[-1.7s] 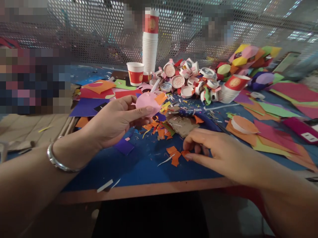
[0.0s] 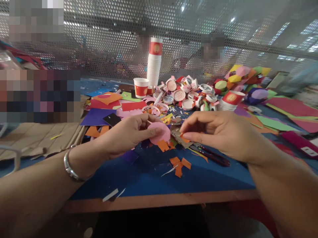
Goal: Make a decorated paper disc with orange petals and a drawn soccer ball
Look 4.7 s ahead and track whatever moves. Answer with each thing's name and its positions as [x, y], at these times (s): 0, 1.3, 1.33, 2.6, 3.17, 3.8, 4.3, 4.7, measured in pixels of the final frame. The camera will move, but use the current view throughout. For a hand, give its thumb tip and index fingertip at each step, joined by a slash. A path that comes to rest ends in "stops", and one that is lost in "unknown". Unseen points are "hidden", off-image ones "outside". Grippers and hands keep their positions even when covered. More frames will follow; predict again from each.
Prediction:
pink paper disc: [160, 133] [162, 140] [162, 140] [164, 141] [159, 131] [159, 131] [161, 138] [164, 140]
small orange paper piece: [185, 139] [170, 141] [170, 141] [174, 148] [171, 136] [168, 136] [170, 147] [174, 151]
left hand: [168, 127]/[166, 131] [171, 136]/[165, 134] [171, 136]/[166, 134] [172, 137]/[166, 132] [165, 125]/[160, 124] [164, 127]/[159, 125] [167, 131]/[165, 126] [168, 134]/[167, 125]
right hand: [181, 135]/[181, 135] [170, 144]/[170, 134] [170, 144]/[169, 134] [168, 147]/[168, 134] [177, 130]/[179, 126] [172, 137]/[169, 139] [172, 131]/[173, 128] [170, 133]/[169, 130]

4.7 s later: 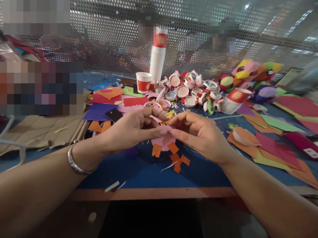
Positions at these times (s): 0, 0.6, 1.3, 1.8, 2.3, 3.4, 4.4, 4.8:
pink paper disc: [163, 138] [162, 119] [152, 120] [154, 119] [156, 122] [157, 119] [158, 124] [158, 124]
blue hot glue gun: hidden [194, 122] [194, 122] [205, 119] [234, 103] [205, 92] [201, 107] [202, 105]
small orange paper piece: [173, 148] [170, 131] [148, 131] [151, 130] [151, 134] [155, 129] [155, 134] [156, 134]
left hand: [168, 131]/[167, 122] [160, 122]/[156, 120] [155, 112]/[153, 119] [156, 126]/[156, 116] [158, 125]/[153, 124] [158, 116]/[154, 121] [158, 118]/[157, 127] [157, 119]/[156, 127]
right hand: [170, 131]/[170, 127] [177, 120]/[179, 120] [211, 122]/[212, 124] [210, 130]/[210, 130] [229, 114]/[226, 123] [197, 118]/[204, 127] [193, 127]/[190, 134] [195, 126]/[199, 135]

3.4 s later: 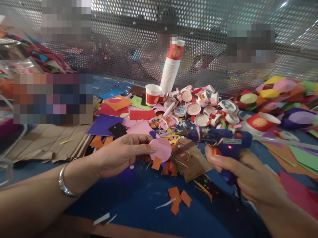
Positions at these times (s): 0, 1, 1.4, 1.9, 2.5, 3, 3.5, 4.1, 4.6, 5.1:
pink paper disc: [160, 150] [162, 153] [162, 153] [161, 150] [159, 144] [160, 144] [160, 145] [157, 138] [160, 143] [164, 156]
blue hot glue gun: [223, 143] [215, 154] [216, 154] [216, 154] [219, 153] [218, 154] [218, 154] [224, 150] [209, 161] [212, 177]
small orange paper piece: [157, 163] [157, 166] [158, 166] [158, 163] [158, 157] [159, 158] [159, 158] [156, 152] [158, 158] [159, 170]
small orange paper piece: [186, 198] [186, 198] [186, 198] [186, 198] [186, 198] [186, 198] [186, 198] [186, 198] [186, 198] [188, 191]
left hand: [162, 148]/[157, 150] [162, 149]/[161, 155] [162, 150]/[159, 154] [164, 148]/[161, 153] [158, 141]/[155, 145] [160, 142]/[158, 147] [161, 143]/[159, 147] [155, 137]/[148, 140] [158, 140]/[153, 144] [163, 152]/[160, 155]
right hand: [208, 153]/[215, 165] [202, 162]/[197, 167] [204, 161]/[208, 172] [203, 159]/[202, 167] [203, 160]/[207, 171] [204, 159]/[205, 170] [204, 159]/[209, 169] [202, 151]/[212, 161] [208, 167]/[214, 171] [190, 191]/[190, 191]

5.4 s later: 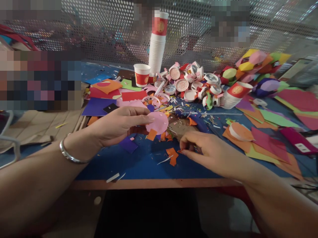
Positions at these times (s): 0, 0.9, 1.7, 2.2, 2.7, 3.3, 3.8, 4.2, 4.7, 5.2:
pink paper disc: [158, 123] [156, 141] [155, 141] [153, 141] [151, 146] [151, 149] [151, 150] [152, 148] [153, 131] [149, 124]
small orange paper piece: [152, 135] [144, 149] [142, 147] [139, 146] [138, 148] [139, 149] [139, 150] [140, 150] [142, 138] [139, 132]
small orange paper piece: [181, 151] [166, 135] [166, 137] [169, 138] [160, 142] [158, 146] [158, 145] [159, 141] [161, 123] [156, 114]
left hand: [159, 121]/[155, 123] [166, 139]/[159, 144] [165, 136]/[161, 141] [161, 136]/[160, 141] [161, 140]/[155, 145] [159, 144]/[161, 132] [160, 146]/[162, 129] [162, 144]/[164, 124] [157, 125]/[157, 111] [154, 117]/[151, 104]
right hand: [183, 150]/[183, 151] [164, 135]/[168, 135] [165, 138]/[167, 138] [169, 139]/[171, 139] [163, 146]/[159, 140] [162, 149]/[153, 135] [163, 149]/[153, 135] [163, 145]/[157, 132] [175, 149]/[174, 151] [174, 150]/[174, 155]

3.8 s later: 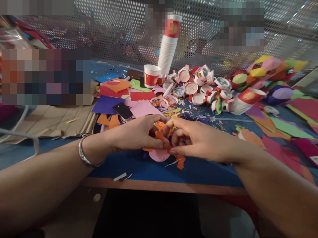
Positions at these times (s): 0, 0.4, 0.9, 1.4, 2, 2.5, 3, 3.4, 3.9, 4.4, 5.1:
pink paper disc: [160, 151] [161, 149] [162, 132] [158, 124] [161, 128] [161, 129] [163, 134] [164, 137] [164, 140] [164, 131] [165, 132]
small orange paper piece: [148, 150] [148, 149] [150, 138] [148, 132] [152, 136] [153, 137] [154, 140] [154, 143] [154, 145] [155, 138] [156, 140]
small orange paper piece: [167, 146] [169, 143] [171, 124] [166, 115] [169, 118] [167, 119] [170, 124] [172, 126] [173, 129] [172, 119] [173, 121]
small orange paper piece: [179, 157] [179, 157] [179, 157] [179, 157] [177, 136] [180, 131] [176, 137] [174, 141] [172, 143] [174, 133] [175, 135]
left hand: [170, 148]/[171, 130] [171, 145]/[174, 125] [167, 126]/[166, 111] [165, 117]/[161, 105] [167, 122]/[164, 111] [166, 122]/[165, 112] [168, 126]/[166, 115] [169, 129]/[168, 119] [171, 132]/[171, 120] [170, 123]/[168, 110] [170, 124]/[168, 110]
right hand: [172, 151]/[162, 136] [173, 146]/[167, 133] [184, 151]/[183, 153] [182, 152]/[182, 158] [179, 135]/[178, 133] [182, 132]/[181, 134] [180, 140]/[176, 142] [180, 142]/[174, 144] [179, 144]/[173, 147] [180, 134]/[178, 130] [178, 138]/[177, 137]

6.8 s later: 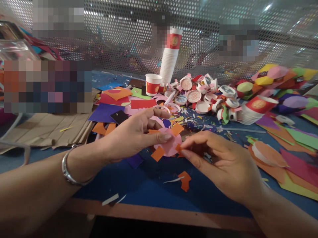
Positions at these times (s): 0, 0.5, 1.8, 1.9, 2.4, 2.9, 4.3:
pink paper disc: [169, 143] [169, 147] [172, 149] [171, 147] [171, 141] [171, 145] [173, 154]
small orange paper piece: [158, 154] [158, 157] [160, 159] [160, 158] [165, 156] [161, 156] [161, 164]
small orange paper piece: [177, 129] [178, 133] [183, 136] [182, 134] [175, 126] [178, 135] [185, 144]
small orange paper piece: [179, 149] [177, 151] [182, 153] [182, 151] [181, 142] [181, 149] [183, 158]
left hand: [174, 134]/[171, 120] [177, 138]/[174, 123] [180, 144]/[177, 122] [179, 142]/[176, 121] [174, 143]/[172, 121] [176, 145]/[166, 138] [183, 151]/[170, 143]
right hand: [183, 151]/[181, 151] [183, 152]/[181, 152] [180, 149]/[190, 135] [183, 146]/[191, 133] [184, 140]/[189, 129] [181, 140]/[183, 134] [182, 146]/[186, 149]

